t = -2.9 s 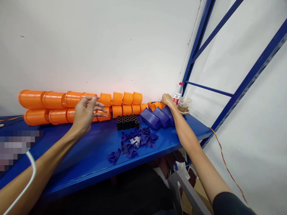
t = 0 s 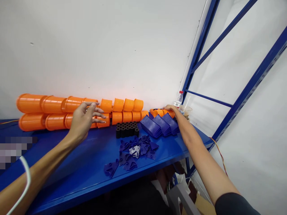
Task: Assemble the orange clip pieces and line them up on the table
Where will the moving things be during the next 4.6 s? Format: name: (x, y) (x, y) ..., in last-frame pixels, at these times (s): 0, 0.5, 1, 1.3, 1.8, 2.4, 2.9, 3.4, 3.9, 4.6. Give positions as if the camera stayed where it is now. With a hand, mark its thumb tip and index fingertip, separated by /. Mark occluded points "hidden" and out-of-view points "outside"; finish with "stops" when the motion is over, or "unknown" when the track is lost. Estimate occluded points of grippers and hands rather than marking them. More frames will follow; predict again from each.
orange tape dispenser body: (139, 105) (139, 105) (139, 105) (139, 105) (141, 105) (146, 97) (96, 113) (90, 118) (93, 120) (95, 121)
left hand: (98, 103)/(98, 104) (97, 104)/(97, 104) (97, 101)/(96, 104) (97, 102)/(96, 105) (98, 101)/(96, 105) (99, 101)/(97, 104) (83, 95)/(94, 104) (80, 98)/(94, 105) (85, 98)/(99, 106) (89, 97)/(106, 107)

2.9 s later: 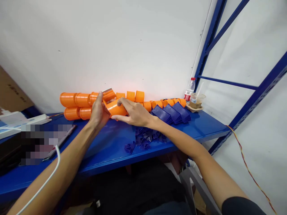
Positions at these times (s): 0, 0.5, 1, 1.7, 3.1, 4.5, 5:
orange tape dispenser body: (114, 105) (110, 109) (112, 110) (114, 111) (119, 112) (119, 118) (120, 121)
small black roller: hidden hidden hidden (146, 106) (119, 95) (121, 99) (125, 101)
blue triangular clip plate: (130, 148) (130, 148) (130, 148) (130, 148) (130, 148) (137, 98) (136, 99)
left hand: (102, 90)/(112, 97) (101, 92)/(111, 98) (104, 92)/(115, 98) (107, 91)/(121, 99) (113, 93)/(124, 97) (124, 100)/(124, 104) (129, 103)/(127, 109)
right hand: (114, 114)/(115, 106) (145, 106)/(146, 108) (146, 119)/(149, 119) (144, 103)/(150, 103) (131, 101)/(129, 100) (134, 99)/(139, 97) (135, 100)/(135, 96)

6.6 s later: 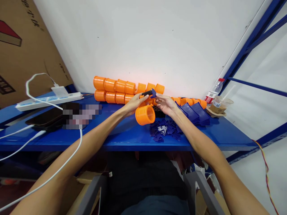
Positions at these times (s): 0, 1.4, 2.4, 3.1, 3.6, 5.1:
orange tape dispenser body: (145, 112) (146, 116) (143, 102) (173, 81) (204, 92) (201, 95)
small black roller: (147, 93) (149, 95) (134, 83) (165, 71) hidden hidden
blue triangular clip plate: (153, 93) (155, 96) (140, 82) (169, 72) hidden hidden
right hand: (153, 95)/(156, 93) (152, 96)/(151, 99) (155, 89)/(159, 95) (173, 83)/(176, 80) (206, 87)/(208, 88) (206, 83)/(210, 83)

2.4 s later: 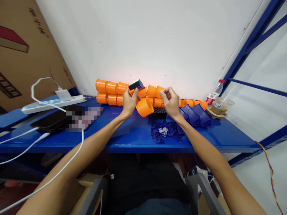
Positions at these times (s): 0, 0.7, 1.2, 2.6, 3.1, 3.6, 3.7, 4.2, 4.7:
orange tape dispenser body: (143, 104) (172, 83) (204, 93) (202, 97) stops
orange tape dispenser body: hidden (173, 103) (173, 103) (173, 103) (173, 103) (173, 103) (173, 103) (177, 99) (182, 81)
small black roller: (134, 85) (165, 74) hidden hidden hidden hidden hidden hidden hidden
blue triangular clip plate: (141, 84) (169, 74) hidden hidden hidden hidden hidden hidden hidden
right hand: (155, 91)/(159, 97) (173, 85)/(176, 82) (206, 89)/(208, 89) (206, 85)/(211, 84) (179, 87)/(178, 88) (177, 93)/(178, 93) (173, 98)/(177, 96) (174, 98)/(179, 98) (181, 85)/(184, 84)

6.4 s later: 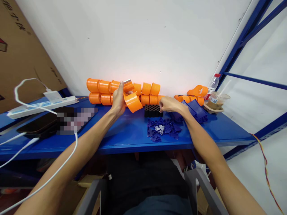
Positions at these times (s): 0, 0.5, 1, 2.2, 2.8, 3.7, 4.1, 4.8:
orange tape dispenser body: (132, 100) (133, 102) (136, 111) (129, 97) (130, 95) (131, 107) (135, 113) (134, 112)
small black roller: hidden (161, 88) (145, 93) (130, 84) (126, 84) (138, 90) (142, 95) (142, 95)
blue triangular clip plate: hidden hidden hidden hidden hidden (154, 91) (151, 93) (148, 94)
left hand: (122, 80)/(129, 88) (129, 80)/(136, 85) (140, 87)/(144, 97) (125, 85)/(132, 87) (124, 81)/(131, 83) (137, 92)/(140, 93) (145, 97)/(145, 98) (144, 96)/(146, 94)
right hand: (162, 112)/(163, 111) (165, 87)/(164, 88) (148, 96)/(150, 98) (149, 100)/(147, 101) (153, 124)/(146, 123) (150, 93)/(154, 91) (148, 95)/(152, 92) (147, 95)/(150, 92)

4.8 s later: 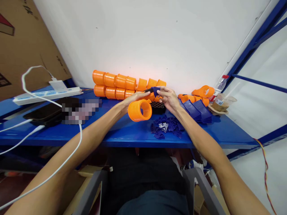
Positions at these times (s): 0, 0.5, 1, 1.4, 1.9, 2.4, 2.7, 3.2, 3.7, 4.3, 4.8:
orange tape dispenser body: (140, 108) (140, 110) (140, 111) (142, 113) (142, 114) (142, 98) (138, 94) (182, 75) (197, 89) (196, 91) (192, 92)
small black roller: (148, 91) (148, 92) (148, 91) (150, 93) (150, 93) (135, 79) (127, 78) (174, 66) hidden hidden hidden
blue triangular clip plate: (155, 91) (154, 93) (153, 90) (155, 93) (155, 95) (140, 78) (133, 75) (179, 66) hidden hidden hidden
left hand: (150, 93)/(153, 91) (151, 93)/(154, 93) (153, 91)/(153, 98) (155, 95)/(151, 103) (155, 96)/(153, 101) (139, 80)/(140, 83) (130, 79)/(131, 81) (138, 78)/(137, 81) (138, 79)/(138, 81) (137, 81)/(140, 82) (136, 80)/(139, 82)
right hand: (155, 92)/(157, 88) (153, 92)/(155, 89) (153, 86)/(148, 96) (152, 86)/(146, 95) (152, 88)/(148, 94) (156, 85)/(155, 86) (139, 107)/(140, 99) (183, 75)/(186, 69) (200, 84)/(202, 85) (200, 84)/(202, 88) (186, 82)/(186, 81)

